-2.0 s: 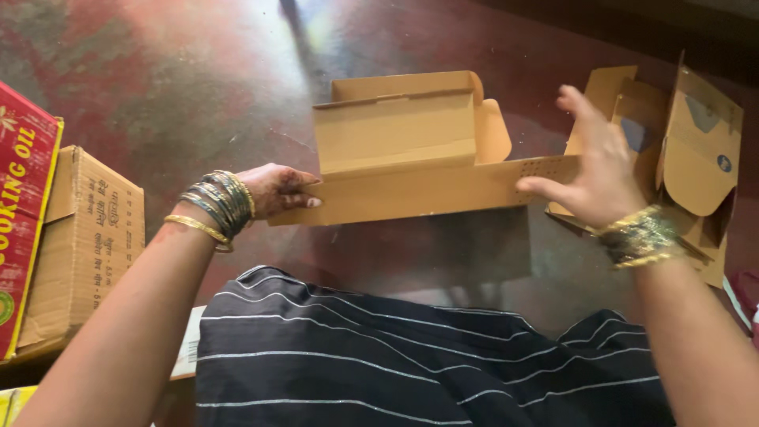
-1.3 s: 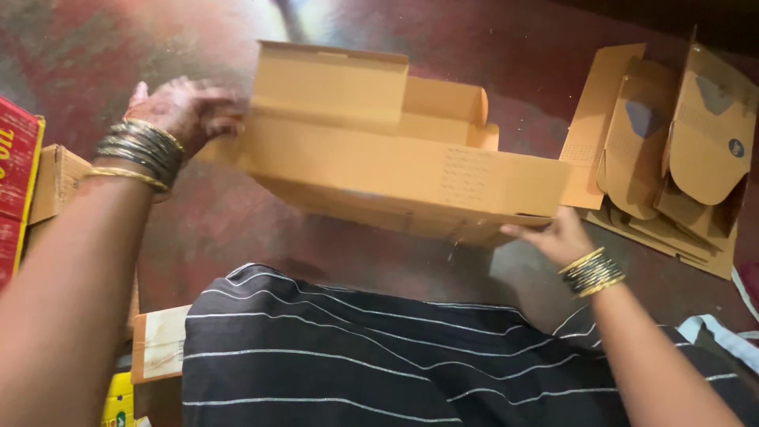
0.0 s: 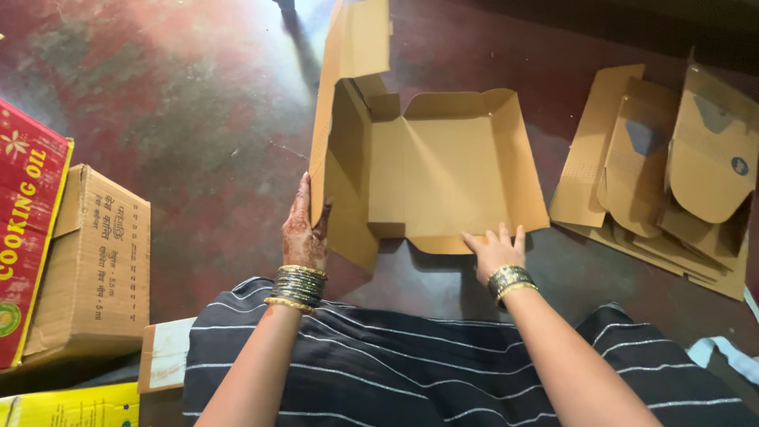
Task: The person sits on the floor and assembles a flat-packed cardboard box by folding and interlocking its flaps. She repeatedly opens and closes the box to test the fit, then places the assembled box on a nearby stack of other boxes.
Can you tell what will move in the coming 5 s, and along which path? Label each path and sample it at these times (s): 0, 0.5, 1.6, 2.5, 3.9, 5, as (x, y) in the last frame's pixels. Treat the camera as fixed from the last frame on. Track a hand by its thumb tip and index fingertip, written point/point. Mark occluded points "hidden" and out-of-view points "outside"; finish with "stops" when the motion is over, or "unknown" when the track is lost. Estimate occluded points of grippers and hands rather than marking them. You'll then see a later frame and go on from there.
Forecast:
brown cardboard mailer box with flaps: (409, 160) (407, 171) (385, 166) (418, 162) (393, 175) (423, 164)
left hand: (331, 200)/(304, 171) (316, 190)/(314, 176) (271, 194)/(258, 190) (310, 208)/(307, 191) (274, 239)/(271, 234) (329, 227)/(331, 208)
right hand: (476, 263)/(462, 230) (419, 276)/(418, 246) (385, 252)/(363, 248) (396, 241)/(380, 223) (400, 129)/(398, 109) (483, 105)/(497, 95)

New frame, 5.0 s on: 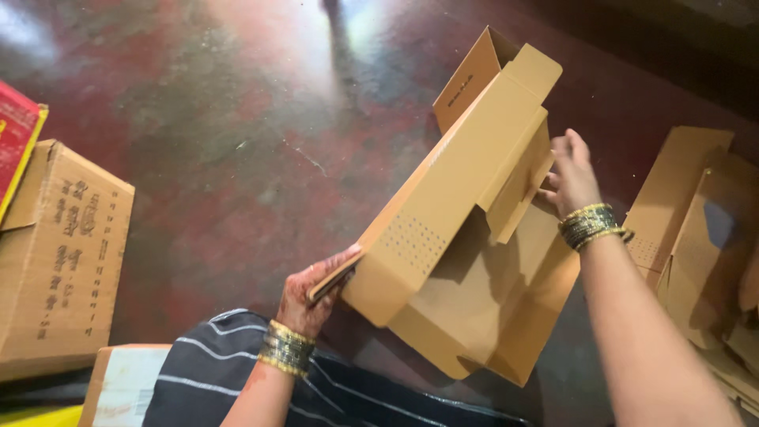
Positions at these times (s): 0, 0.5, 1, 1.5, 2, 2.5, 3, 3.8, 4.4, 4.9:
brown cardboard mailer box with flaps: (474, 219) (412, 235) (410, 261) (419, 242) (411, 241) (432, 262) (469, 301) (473, 302) (479, 318) (482, 307)
left hand: (342, 276)/(349, 252) (267, 219)/(256, 203) (272, 214)/(265, 207) (260, 210)/(253, 206) (254, 207)/(246, 204) (220, 214)/(254, 210) (352, 314)/(323, 237) (358, 396)/(398, 319) (375, 379)/(405, 325) (321, 332)/(258, 264)
right hand: (555, 148)/(571, 137) (543, 184)/(589, 164) (610, 213)/(602, 199) (530, 137)/(526, 128) (510, 140)/(506, 134) (543, 151)/(538, 144) (605, 191)/(591, 173) (589, 270)/(573, 257) (614, 301)/(613, 274) (444, 324)/(429, 305)

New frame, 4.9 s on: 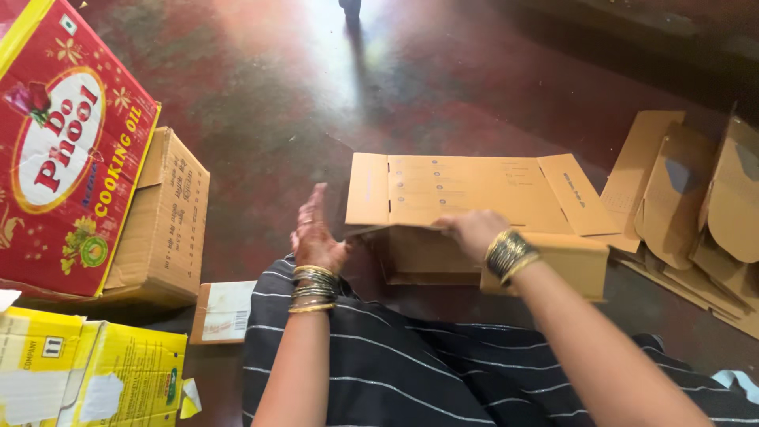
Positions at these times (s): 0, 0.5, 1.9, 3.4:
brown cardboard mailer box with flaps: (474, 219) (481, 221) (478, 233) (465, 250)
left hand: (364, 243)/(321, 195) (374, 239)/(375, 236) (366, 233)/(370, 234) (482, 238)/(468, 204)
right hand: (449, 232)/(438, 225) (451, 229)/(445, 220) (452, 272)/(440, 262) (444, 327)/(433, 305)

